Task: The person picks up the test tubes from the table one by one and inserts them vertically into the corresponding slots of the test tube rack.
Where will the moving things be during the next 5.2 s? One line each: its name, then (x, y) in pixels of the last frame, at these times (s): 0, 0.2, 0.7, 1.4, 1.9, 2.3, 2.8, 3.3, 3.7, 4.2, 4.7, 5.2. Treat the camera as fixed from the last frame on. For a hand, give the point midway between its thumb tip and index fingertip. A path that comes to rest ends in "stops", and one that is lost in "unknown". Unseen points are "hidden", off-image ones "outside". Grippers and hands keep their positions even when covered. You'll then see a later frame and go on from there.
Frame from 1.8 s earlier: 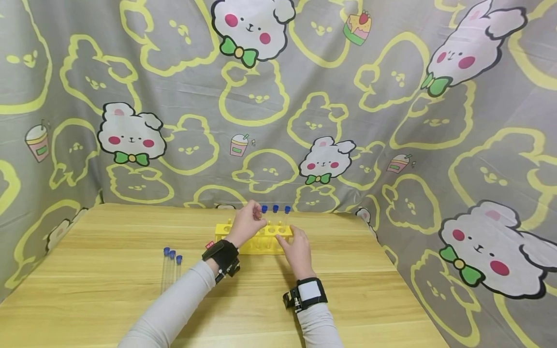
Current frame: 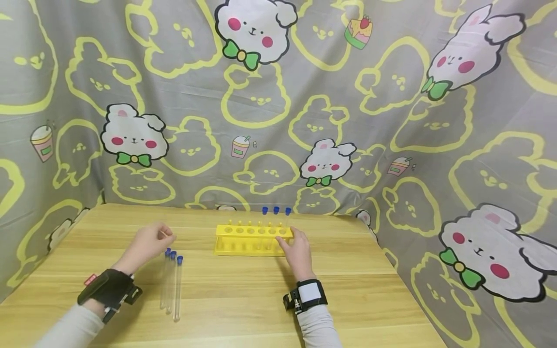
clear test tube with blue cap: (164, 280) (164, 280) (164, 280) (163, 280) (160, 281) (156, 275) (156, 268) (158, 261) (162, 253) (181, 233) (208, 217) (232, 208)
left hand: (178, 238) (174, 247) (168, 260) (168, 265) (167, 266) (167, 259) (166, 247) (166, 239) (168, 230) (186, 212) (212, 198) (233, 192)

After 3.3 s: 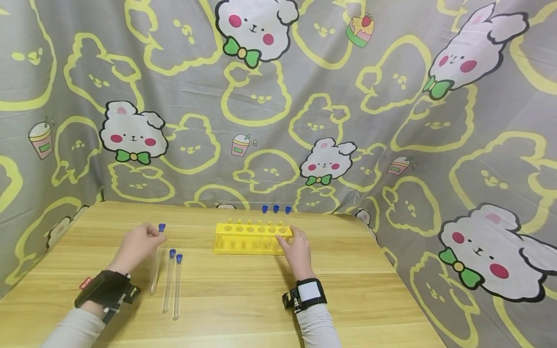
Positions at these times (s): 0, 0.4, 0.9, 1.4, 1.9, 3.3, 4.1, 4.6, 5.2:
clear test tube with blue cap: (158, 260) (162, 251) (180, 232) (208, 216) (232, 207) (251, 221) (251, 227) stops
left hand: (166, 238) (168, 229) (186, 211) (211, 197) (233, 190) (255, 207) (257, 215) stops

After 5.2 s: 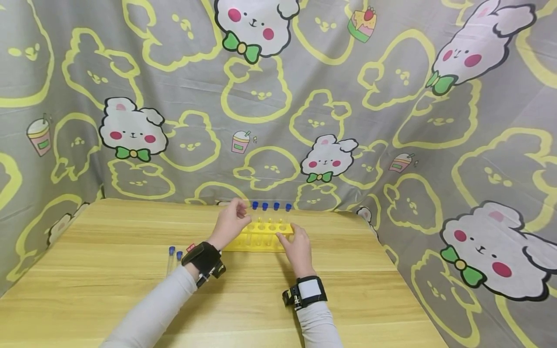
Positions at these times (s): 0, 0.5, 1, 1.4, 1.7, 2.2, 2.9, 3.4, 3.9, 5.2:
clear test tube with blue cap: (170, 268) (170, 268) (170, 268) (170, 268) (170, 268) (170, 268) (161, 282) (155, 269) (153, 252) (202, 207)
left hand: (253, 214) (229, 219) (192, 227) (177, 246) (174, 255) (172, 263) (171, 263) (168, 246) (160, 228) (204, 190)

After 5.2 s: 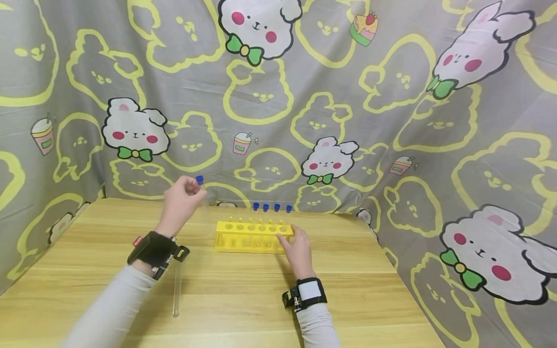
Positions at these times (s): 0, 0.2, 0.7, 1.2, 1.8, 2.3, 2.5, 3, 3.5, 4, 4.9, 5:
clear test tube with blue cap: (205, 207) (215, 204) (236, 206) (240, 212) (241, 220) (241, 224) stops
left hand: (206, 190) (216, 188) (236, 190) (244, 198) (247, 207) (247, 212) (248, 213) (248, 213) (241, 214) (212, 223) (183, 260) (183, 263)

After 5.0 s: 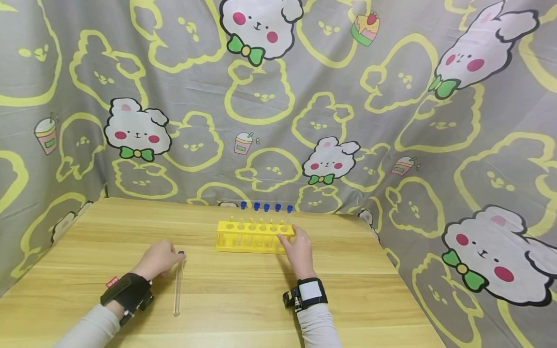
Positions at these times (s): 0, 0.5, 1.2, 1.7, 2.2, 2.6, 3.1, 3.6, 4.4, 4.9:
clear test tube with blue cap: (178, 284) (179, 284) (175, 281) (170, 266) (179, 248) (189, 229) (212, 211) (228, 205) (230, 219) (230, 224)
left hand: (184, 262) (183, 265) (182, 261) (183, 241) (185, 223) (193, 206) (216, 190) (230, 187) (235, 203) (236, 210)

